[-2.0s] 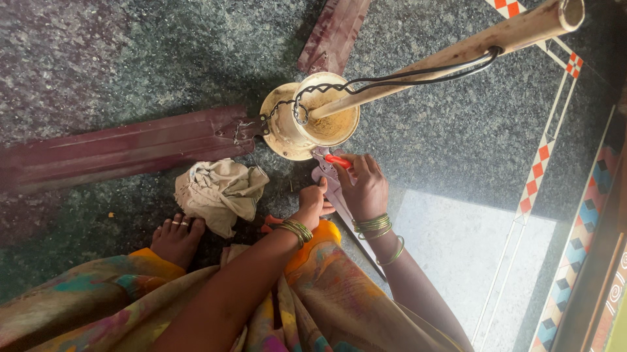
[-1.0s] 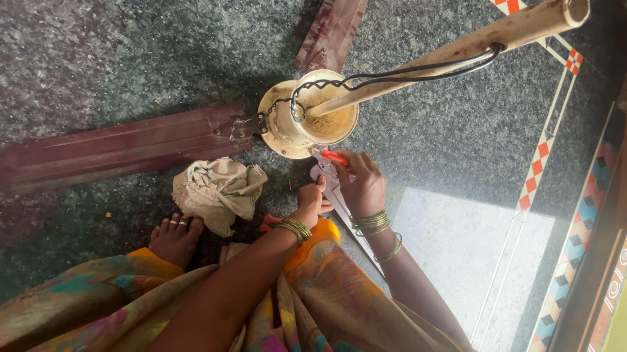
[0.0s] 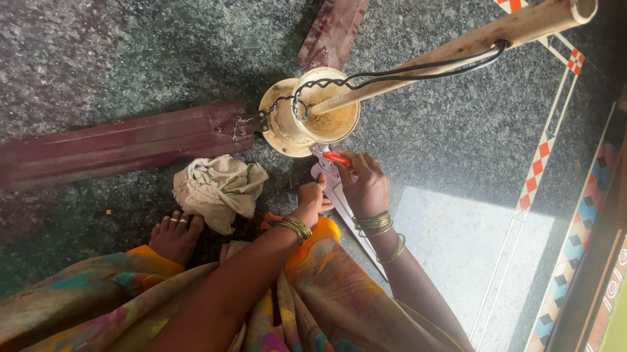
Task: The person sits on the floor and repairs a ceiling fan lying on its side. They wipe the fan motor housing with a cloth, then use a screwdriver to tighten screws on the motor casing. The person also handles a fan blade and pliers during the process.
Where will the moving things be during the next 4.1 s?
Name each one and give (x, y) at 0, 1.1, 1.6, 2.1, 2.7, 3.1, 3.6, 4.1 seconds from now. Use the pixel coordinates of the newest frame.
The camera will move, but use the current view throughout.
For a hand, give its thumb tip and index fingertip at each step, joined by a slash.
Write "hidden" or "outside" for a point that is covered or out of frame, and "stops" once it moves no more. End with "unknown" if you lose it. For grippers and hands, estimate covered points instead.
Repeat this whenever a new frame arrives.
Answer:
maroon fan blade: (359, 232) (354, 232) (353, 231) (352, 228) (372, 224) stops
left hand: (324, 176)/(325, 185) (324, 176)/(324, 189) (324, 176)/(323, 187) (318, 180)/(317, 182) (326, 161)/(329, 149) stops

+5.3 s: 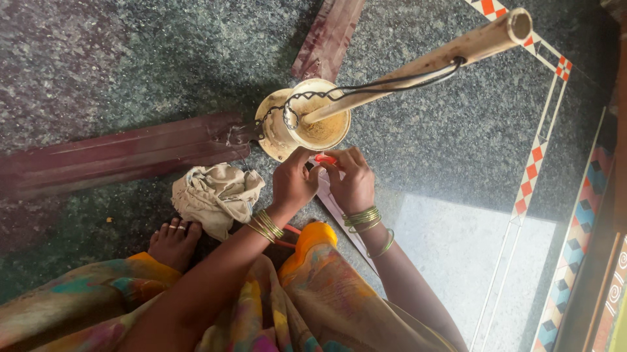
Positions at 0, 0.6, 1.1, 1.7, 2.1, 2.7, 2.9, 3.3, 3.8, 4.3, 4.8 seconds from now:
red-handled screwdriver: (324, 158) (356, 165) (369, 165) (375, 164) (373, 170) (363, 170) (365, 173) (361, 172) (353, 176) (381, 168) (386, 175)
left hand: (320, 168)/(317, 153) (314, 155)/(315, 143) (319, 159)/(315, 145) (317, 154)/(314, 148) (302, 156)/(305, 150) (305, 161)/(307, 149) (303, 159)/(306, 151) (303, 157)/(304, 154) (299, 161)/(303, 156) (310, 158)/(304, 156) (308, 157)/(304, 154)
right hand: (326, 164)/(328, 155) (317, 154)/(332, 151) (328, 160)/(326, 147) (330, 160)/(327, 147) (334, 168)/(341, 164) (341, 172)/(342, 168) (337, 172)/(339, 170) (330, 172)/(332, 168) (331, 175)/(327, 171) (364, 166)/(366, 165) (338, 163)/(341, 155)

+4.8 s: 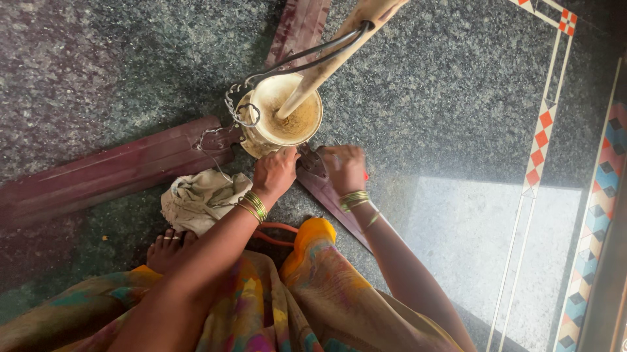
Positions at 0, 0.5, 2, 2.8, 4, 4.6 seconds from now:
left hand: (295, 155)/(291, 152) (290, 160)/(287, 156) (234, 185)/(227, 181) (277, 172)/(272, 159) (261, 179)/(262, 167) (265, 179)/(265, 169)
right hand: (327, 157)/(329, 148) (299, 154)/(297, 149) stops

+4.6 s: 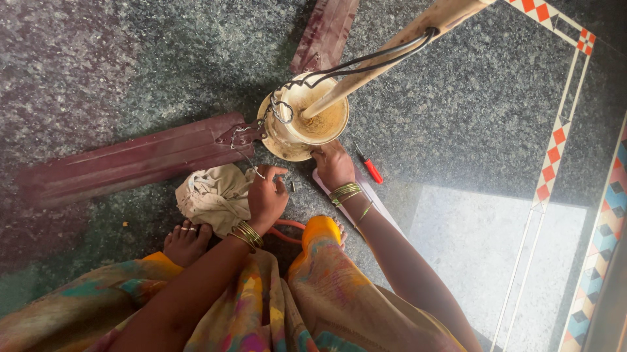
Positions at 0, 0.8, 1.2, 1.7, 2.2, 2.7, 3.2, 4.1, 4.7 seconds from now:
left hand: (281, 181)/(283, 171) (280, 184)/(284, 174) (276, 185)/(281, 177) (278, 186)/(281, 178) (278, 185)/(281, 178) (278, 186)/(281, 177) (279, 185)/(281, 178) (278, 185)/(280, 178) (297, 186)/(288, 181)

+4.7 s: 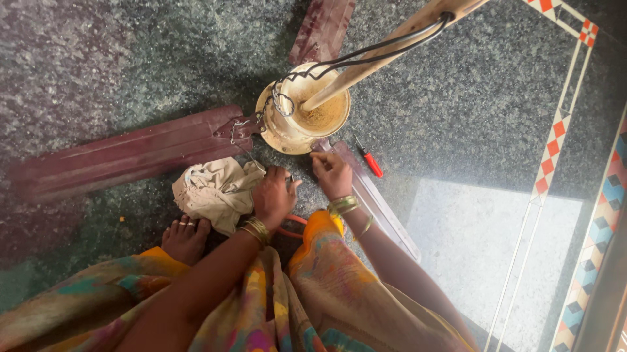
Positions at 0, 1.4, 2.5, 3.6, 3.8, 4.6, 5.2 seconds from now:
maroon fan blade: (370, 199) (370, 199) (370, 199) (370, 199) (370, 199) (363, 218) (424, 183)
beige cloth: (216, 193) (216, 193) (216, 193) (216, 193) (202, 192) (49, 242) (49, 242)
orange-handled pliers: (290, 225) (290, 225) (265, 217) (273, 237) (284, 231) (252, 232) (296, 220)
small metal screw: (292, 180) hidden (167, 82) (154, 80) stops
small metal screw: (312, 154) hidden (167, 89) (154, 86) stops
left hand: (296, 181)/(286, 176) (238, 170)/(245, 166) (152, 98)/(165, 70) (191, 234)/(212, 199) (192, 216)/(208, 201) (154, 242)/(166, 213) (298, 211)/(298, 193)
right hand: (315, 160)/(314, 155) (297, 181)/(298, 175) (277, 231)/(273, 206) (283, 232)/(283, 223) (298, 225)/(295, 224) (310, 201)/(332, 174) (399, 179)/(432, 162)

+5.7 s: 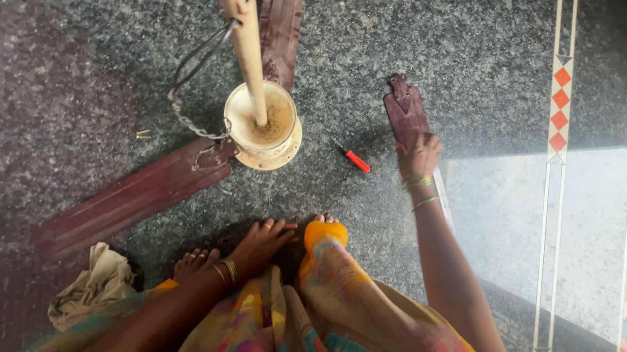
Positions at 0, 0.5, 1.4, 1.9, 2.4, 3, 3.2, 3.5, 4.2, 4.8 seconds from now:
red-handled screwdriver: (354, 158) (345, 176) (359, 198) (359, 198) (359, 198) (359, 198) (359, 198) (359, 198) (359, 198) hidden
ceiling fan with cream motor and downrod: (263, 126) (263, 126) (263, 126) (271, 123) (267, 129) (266, 131) (266, 133) (274, 134) (269, 141) (266, 139)
left hand: (283, 250)/(296, 227) (221, 240)/(219, 227) (221, 172)/(235, 177) (213, 172)/(212, 176) (192, 147)/(187, 145) (198, 117)/(196, 115) (232, 117)/(219, 114) (240, 125)/(241, 129) (247, 123)/(246, 130) (259, 102)/(259, 107)
right hand: (393, 149)/(414, 129) (347, 181)/(352, 172) (306, 99)/(307, 85) (304, 106)/(304, 92) (289, 133)/(296, 113) (280, 143)/(293, 121) (276, 146)/(290, 123) (338, 132)/(339, 124) (358, 120)/(363, 123) (350, 185)/(351, 188)

